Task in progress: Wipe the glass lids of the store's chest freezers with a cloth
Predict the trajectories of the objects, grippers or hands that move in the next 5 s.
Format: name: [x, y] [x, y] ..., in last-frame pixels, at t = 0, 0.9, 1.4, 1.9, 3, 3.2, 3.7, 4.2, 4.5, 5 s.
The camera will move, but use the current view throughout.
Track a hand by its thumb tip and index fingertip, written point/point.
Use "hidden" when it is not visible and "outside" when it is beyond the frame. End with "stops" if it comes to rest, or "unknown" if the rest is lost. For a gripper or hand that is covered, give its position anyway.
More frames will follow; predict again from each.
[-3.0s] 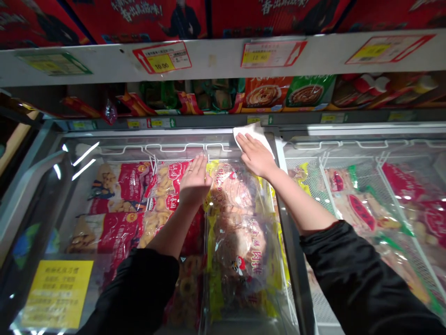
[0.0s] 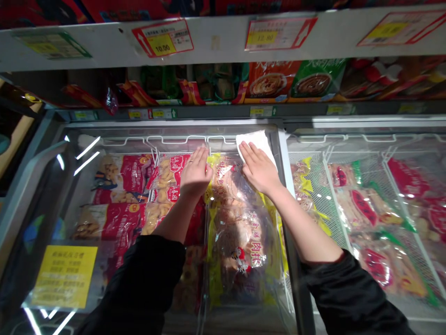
white cloth: [254, 147] [254, 146] [246, 145] [235, 149] [219, 156] [227, 155] [208, 161] [200, 155] [194, 145] [188, 152]
left hand: [207, 166]/[211, 145] [221, 163]/[226, 146] [258, 163]/[256, 144] [249, 164]/[246, 146] [233, 171]/[229, 153] [238, 171]/[238, 152] [218, 179]/[218, 160] [208, 172]/[210, 153] [201, 160]/[204, 143] [193, 170]/[203, 154]
right hand: [245, 163]/[240, 145] [269, 170]/[270, 150] [269, 170]/[271, 147] [267, 172]/[266, 152] [264, 175]/[261, 157] [251, 172]/[253, 154] [233, 177]/[231, 159] [230, 176]/[228, 158] [221, 177]/[224, 159] [200, 172]/[203, 152]

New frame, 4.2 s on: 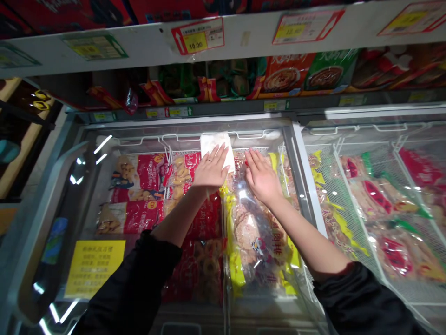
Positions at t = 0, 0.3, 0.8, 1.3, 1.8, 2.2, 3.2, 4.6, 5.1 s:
white cloth: [217, 150] [211, 140] [206, 148] [200, 157] [185, 157] [174, 149] [189, 146] [149, 147] [155, 145]
left hand: [226, 166]/[226, 148] [219, 155]/[220, 138] [211, 164]/[219, 149] [204, 172]/[212, 157] [191, 173]/[197, 155] [185, 165]/[187, 148] [196, 161]/[201, 145] [158, 159]/[162, 143] [161, 158]/[167, 143]
right hand: [248, 169]/[244, 152] [239, 170]/[240, 153] [219, 166]/[219, 147] [220, 168]/[220, 152] [214, 170]/[210, 153] [212, 173]/[205, 159] [210, 173]/[204, 160] [174, 168]/[175, 149] [169, 172]/[167, 153]

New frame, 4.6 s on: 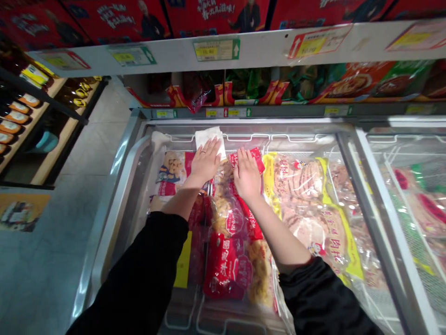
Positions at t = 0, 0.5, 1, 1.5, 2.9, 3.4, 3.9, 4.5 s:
white cloth: [210, 143] [215, 141] [208, 151] [198, 152] [191, 150] [180, 149] [179, 147] [176, 142]
left hand: [219, 155]/[221, 140] [222, 155]/[225, 140] [216, 165]/[218, 150] [207, 166]/[208, 150] [199, 164]/[204, 150] [187, 160]/[189, 145] [145, 166]/[149, 147] [143, 165]/[140, 146]
right hand: [237, 164]/[237, 146] [232, 168]/[230, 150] [229, 167]/[230, 151] [228, 168]/[229, 151] [202, 167]/[207, 151] [204, 170]/[208, 152] [169, 157]/[173, 143] [166, 152]/[170, 138]

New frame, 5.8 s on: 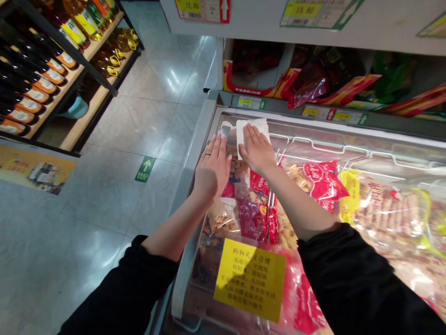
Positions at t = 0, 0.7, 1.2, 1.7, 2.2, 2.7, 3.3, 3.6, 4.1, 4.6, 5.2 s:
white cloth: [253, 136] [248, 139] [247, 135] [244, 132] [241, 126] [229, 118] [227, 122] [235, 116] [216, 106] [208, 113] [207, 119]
left hand: [227, 157]/[225, 138] [224, 156]/[225, 139] [223, 155]/[224, 139] [224, 156]/[226, 140] [207, 165]/[214, 144] [194, 165]/[201, 145] [193, 165]/[199, 144] [193, 165]/[198, 143] [193, 165]/[199, 145] [193, 165]/[198, 144] [193, 166]/[200, 147]
right hand: [240, 146]/[243, 127] [237, 149]/[241, 131] [234, 147]/[234, 129] [234, 143]/[232, 128] [234, 134]/[228, 125] [222, 125]/[217, 120] [218, 128]/[215, 124] [224, 119]/[223, 111] [207, 114]/[207, 104] [201, 125]/[196, 118] [205, 132]/[197, 122]

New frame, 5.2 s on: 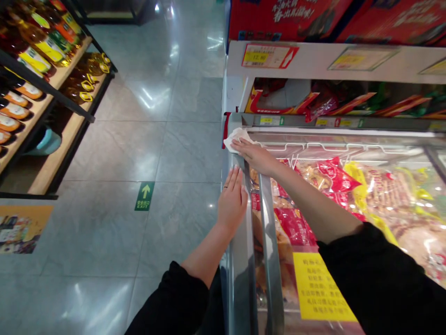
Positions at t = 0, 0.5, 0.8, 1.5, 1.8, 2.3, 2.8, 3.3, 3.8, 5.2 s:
white cloth: [238, 140] [237, 142] [237, 142] [251, 149] [251, 142] [251, 142] [240, 145] [240, 140] [243, 149] [247, 149]
left hand: [240, 188]/[244, 168] [240, 188]/[245, 171] [241, 195]/[243, 176] [242, 204]/[241, 181] stops
right hand: [239, 152]/[227, 144] [237, 153]/[225, 147] [238, 153]/[228, 145] [247, 166]/[237, 160] [249, 158]/[240, 151] [251, 156]/[242, 152] [244, 157]/[230, 148] [244, 153]/[230, 140] [250, 163]/[233, 150] [246, 160]/[237, 152]

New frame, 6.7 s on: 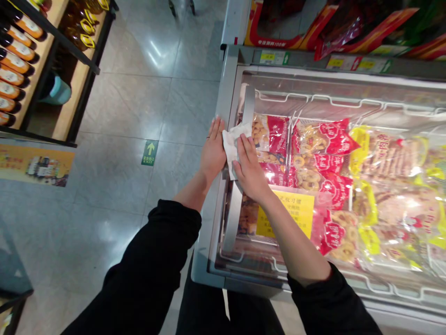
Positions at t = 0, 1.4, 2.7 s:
white cloth: [236, 146] [228, 205] [234, 136]
left hand: [228, 138]/[224, 121] [215, 188]/[216, 170] [210, 195]/[220, 178]
right hand: [233, 160]/[236, 134] [224, 227]/[226, 204] [229, 149]/[224, 132]

